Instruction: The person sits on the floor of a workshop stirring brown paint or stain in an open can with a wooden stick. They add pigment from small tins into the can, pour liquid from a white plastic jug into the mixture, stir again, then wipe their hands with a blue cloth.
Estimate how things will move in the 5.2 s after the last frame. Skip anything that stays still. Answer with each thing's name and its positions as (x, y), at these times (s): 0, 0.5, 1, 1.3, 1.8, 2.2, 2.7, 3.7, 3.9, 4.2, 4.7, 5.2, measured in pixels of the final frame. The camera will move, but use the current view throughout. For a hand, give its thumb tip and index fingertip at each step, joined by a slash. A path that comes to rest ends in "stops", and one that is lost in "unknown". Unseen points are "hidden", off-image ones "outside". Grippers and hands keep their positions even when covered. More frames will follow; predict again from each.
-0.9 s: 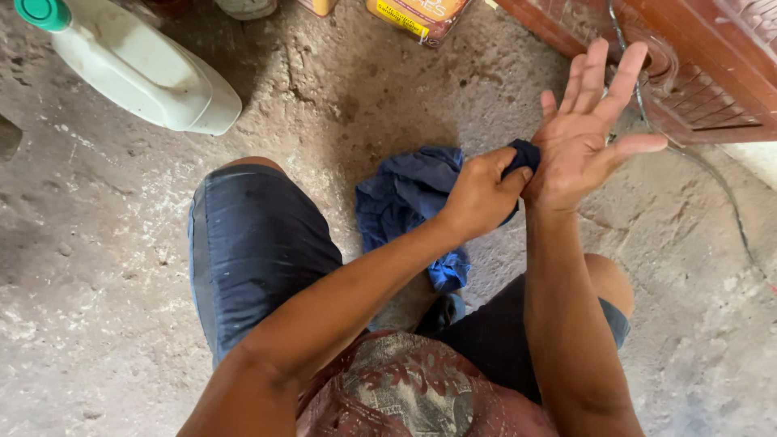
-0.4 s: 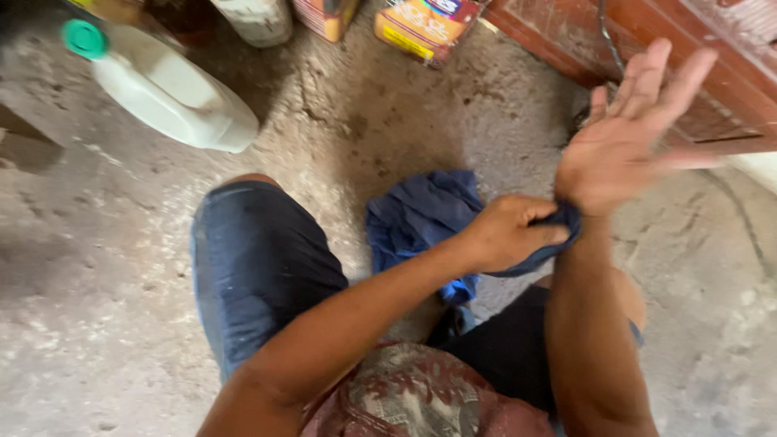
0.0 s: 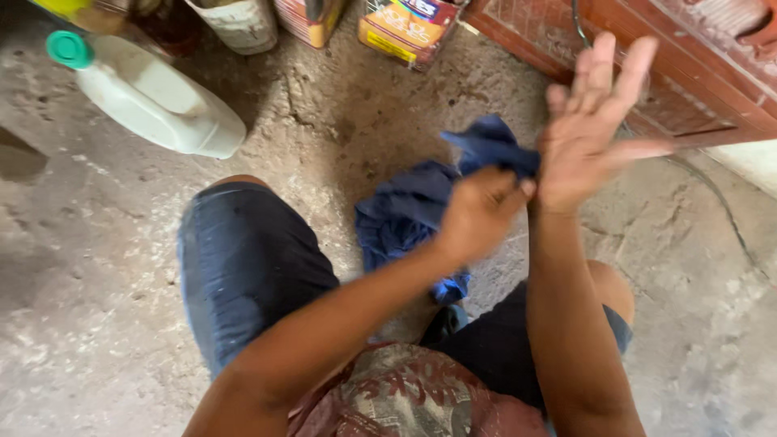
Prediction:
blue cloth: (431, 206) (432, 207) (467, 118) (309, 107) (280, 115) stops
small crusty round tin: hidden (585, 93) (585, 93) (585, 93) (585, 93) (585, 93) (585, 93) (456, 92) (429, 92) (400, 39) (387, 41) (410, 71)
putty-stained metal scraper: hidden (577, 156) (577, 156) (577, 156) (577, 156) (577, 156) (567, 152) (418, 147) (397, 130) (397, 127) (394, 127) (396, 140)
left hand: (519, 180)/(500, 198) (440, 85)/(455, 93) (404, 109)/(407, 56) (227, 42)/outside (432, 113)/(453, 89) (447, 159)/(454, 146) (422, 180)/(422, 154) (443, 153)/(427, 166) (418, 146)/(412, 146) (405, 148)/(398, 134) (409, 148)/(407, 138) (399, 163)/(401, 146)
right hand: (662, 158)/(645, 57) (500, 115)/(504, 121) (521, 28)/(516, 39) (474, 49)/(448, 28) (619, 47)/outside (582, 86)/outside (554, 152)/(593, 134) (424, 174)/(432, 157) (416, 166)/(428, 150) (396, 113)/(449, 57) (397, 118)/(429, 59) (429, 131)/(439, 97)

